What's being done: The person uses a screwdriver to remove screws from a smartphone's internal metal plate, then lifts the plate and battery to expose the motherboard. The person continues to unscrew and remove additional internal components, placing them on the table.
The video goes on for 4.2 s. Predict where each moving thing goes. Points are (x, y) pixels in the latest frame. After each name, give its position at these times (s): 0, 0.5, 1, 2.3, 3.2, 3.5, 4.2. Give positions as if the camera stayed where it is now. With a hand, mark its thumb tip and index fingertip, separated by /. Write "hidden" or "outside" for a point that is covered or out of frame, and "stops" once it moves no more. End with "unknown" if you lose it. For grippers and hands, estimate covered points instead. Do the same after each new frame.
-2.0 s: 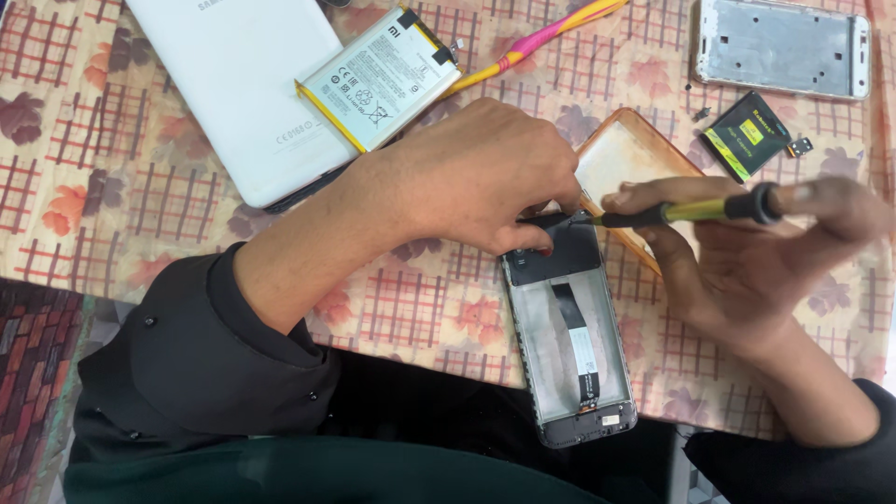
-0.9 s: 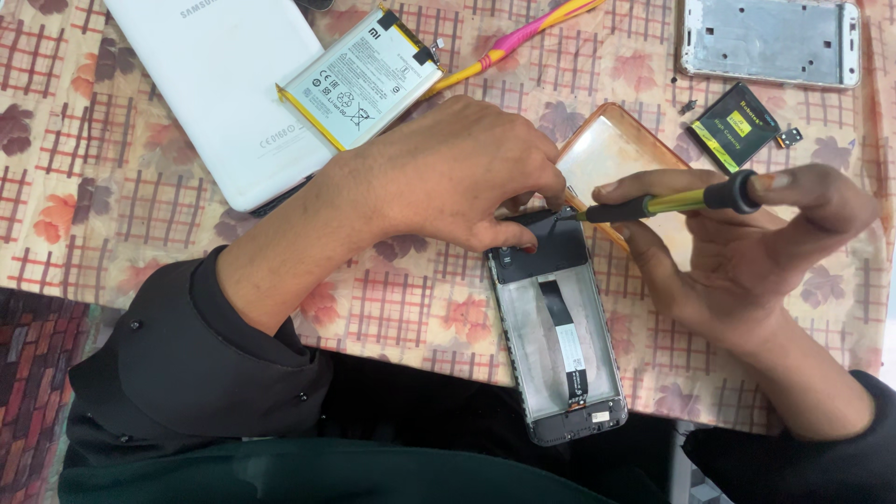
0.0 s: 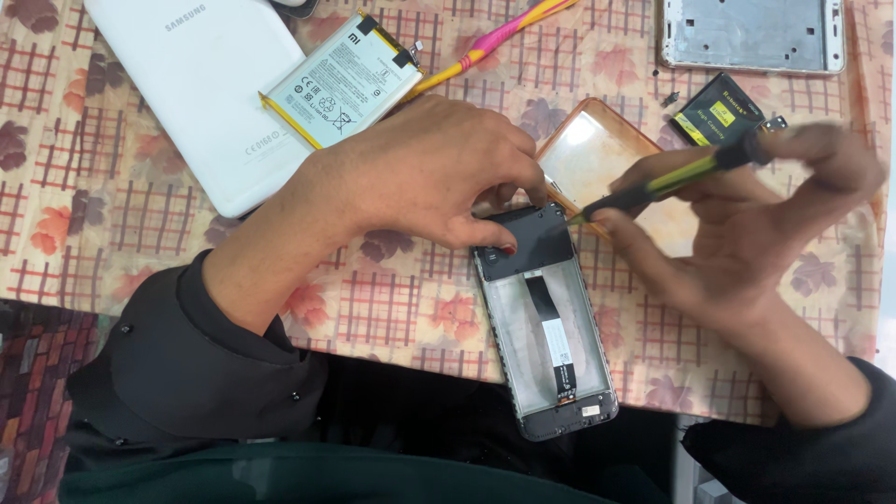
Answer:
black and yellow-green screwdriver: (672, 179) (720, 130) (717, 136) (658, 221) (629, 268) (622, 276) (620, 272)
left hand: (502, 252)/(525, 199) (489, 265)/(536, 210) (490, 267)/(536, 213) (499, 262)/(548, 213) (496, 265)/(539, 213) stops
right hand: (631, 196)/(779, 123) (681, 153)/(801, 68) (673, 168)/(764, 85) (618, 255)/(657, 181) (590, 289)/(609, 233) (572, 296)/(589, 243) (613, 313)/(584, 268)

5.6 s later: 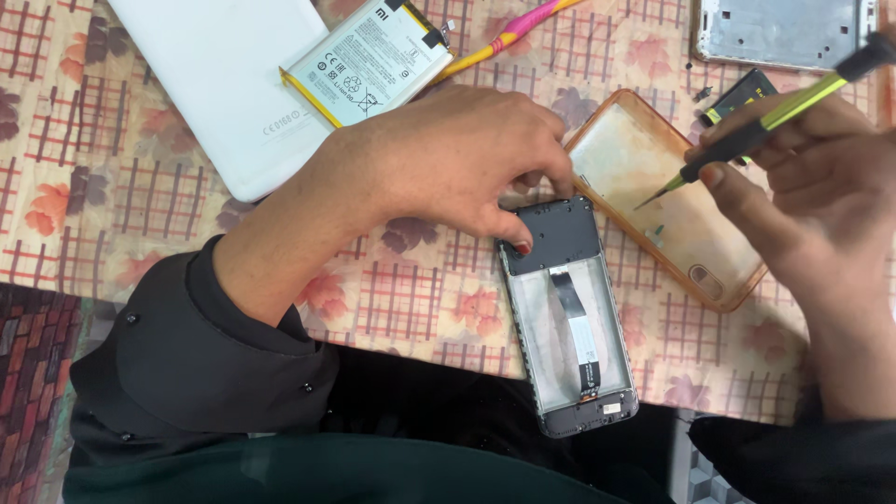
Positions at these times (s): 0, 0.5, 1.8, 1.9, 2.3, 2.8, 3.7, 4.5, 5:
black and yellow-green screwdriver: (767, 123) (771, 116) (700, 183) (697, 184) (686, 189) (694, 195) (677, 228) (638, 291) (642, 264)
left hand: (519, 252)/(557, 193) (504, 250)/(538, 196) (533, 241)/(555, 210) (533, 241)/(555, 210) (531, 241)/(562, 212) (525, 237)/(560, 233) (524, 239)/(563, 210) (519, 241)/(549, 211) (528, 226)/(557, 194)
right hand: (698, 171)/(792, 94) (730, 154)/(850, 63) (654, 209)/(807, 124) (653, 210)/(804, 122) (640, 215)/(776, 133) (647, 218)/(793, 140) (624, 244)/(713, 186) (608, 267)/(638, 235) (613, 267)/(650, 220)

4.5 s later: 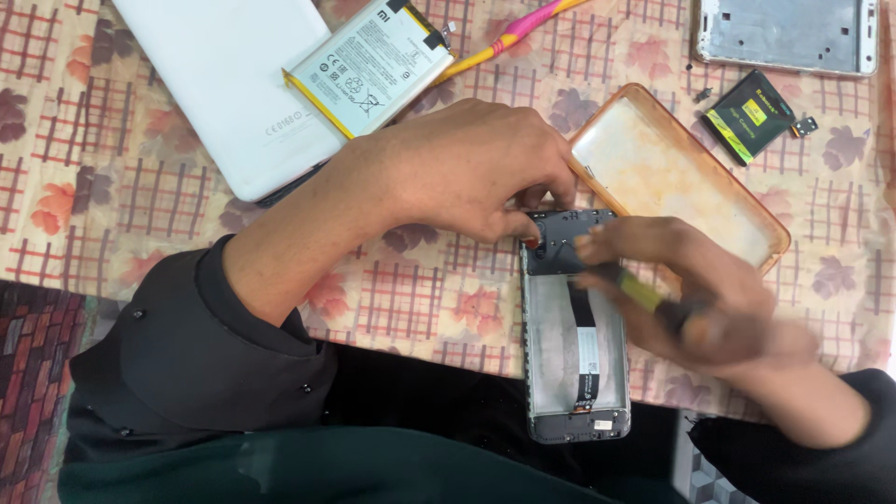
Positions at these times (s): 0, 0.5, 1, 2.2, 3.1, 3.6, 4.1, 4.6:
black and yellow-green screwdriver: (638, 291) (642, 264) (674, 246) (741, 150) (680, 234) (791, 177) (586, 222) (636, 206)
opened black smartphone: (577, 326) (577, 328) (576, 326) (555, 254) (553, 204) stops
white Mi battery with yellow edges: (368, 69) (368, 69) (368, 69) (368, 69) (368, 69) (378, 74) (388, 78) (463, 85)
left hand: (520, 241)/(549, 212) (529, 226)/(557, 194) (543, 139)/(535, 127) (529, 211)/(517, 130) (533, 174)/(539, 168) unknown
right hand: (609, 268)/(638, 234) (613, 267)/(650, 220) (603, 257)/(771, 237) (698, 179)/(862, 97) (628, 264)/(753, 176) (747, 197)/(706, 202) (628, 264)/(557, 240) (612, 255)/(595, 234)

